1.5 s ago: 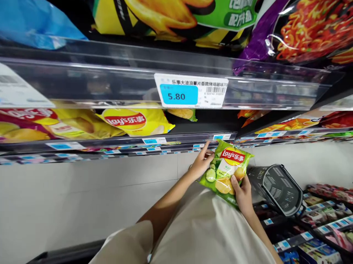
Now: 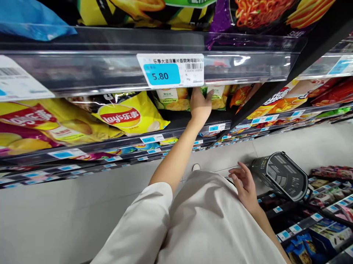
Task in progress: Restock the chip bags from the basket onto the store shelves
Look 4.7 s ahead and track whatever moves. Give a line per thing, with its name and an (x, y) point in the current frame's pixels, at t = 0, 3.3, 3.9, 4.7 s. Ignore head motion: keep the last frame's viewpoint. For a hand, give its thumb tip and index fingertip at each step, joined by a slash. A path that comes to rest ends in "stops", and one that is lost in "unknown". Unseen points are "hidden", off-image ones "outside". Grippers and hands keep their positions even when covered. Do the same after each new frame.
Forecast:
left hand: (211, 91)/(203, 80) (264, 163)/(256, 160) (291, 157)/(282, 157) (274, 162)/(267, 162)
right hand: (233, 175)/(237, 163) (299, 192)/(296, 186) (294, 180)/(291, 179) (258, 173)/(259, 176)

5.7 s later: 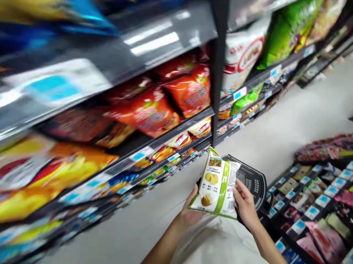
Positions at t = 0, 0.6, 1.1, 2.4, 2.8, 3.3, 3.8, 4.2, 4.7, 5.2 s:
green Lay's cucumber chip bag: (217, 186) outside outside outside outside outside outside outside outside outside
left hand: (199, 184)/(217, 189) outside outside outside outside outside outside outside outside outside
right hand: (233, 188)/(231, 179) outside/(178, 247) outside outside outside outside outside outside outside outside

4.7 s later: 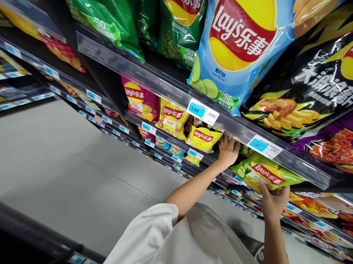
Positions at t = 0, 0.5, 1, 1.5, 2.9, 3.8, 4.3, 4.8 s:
green Lay's cucumber chip bag: (266, 176) (257, 163) (233, 147) (231, 147) (226, 147) (226, 148) (226, 148) hidden
left hand: (238, 145)/(237, 137) (234, 149)/(234, 138) (225, 169)/(225, 156) (219, 159)/(221, 151) (214, 159)/(213, 151) (250, 158)/(249, 155) (247, 163)/(247, 156) (260, 217)/(254, 203)
right hand: (260, 179)/(274, 181) (254, 166)/(268, 163) (235, 147)/(243, 141) (231, 144)/(238, 140) (222, 150)/(222, 139) (261, 241)/(261, 235) outside/(255, 258) outside

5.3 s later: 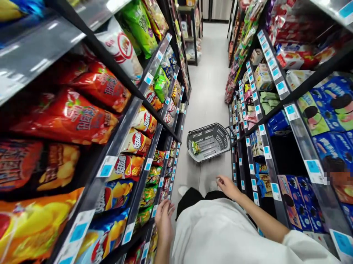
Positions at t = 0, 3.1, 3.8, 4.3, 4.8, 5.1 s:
green Lay's cucumber chip bag: (195, 148) (194, 152) (166, 183) (172, 165) (179, 162) (176, 176)
right hand: (218, 182)/(214, 179) (202, 147)/(192, 148) (140, 257)/(148, 221) outside/(136, 232) outside/(155, 234) outside

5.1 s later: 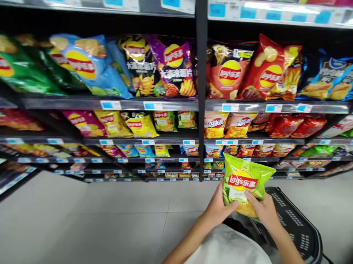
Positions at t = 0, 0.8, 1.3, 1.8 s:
green Lay's cucumber chip bag: (244, 186) (194, 174) (179, 150) (167, 145)
left hand: (240, 202)/(231, 179) (194, 182)/(188, 174) (180, 156)/(172, 154) (166, 152)/(162, 147)
right hand: (245, 192)/(243, 190) (196, 176)/(195, 177) (181, 150)/(180, 149) (173, 149)/(178, 143)

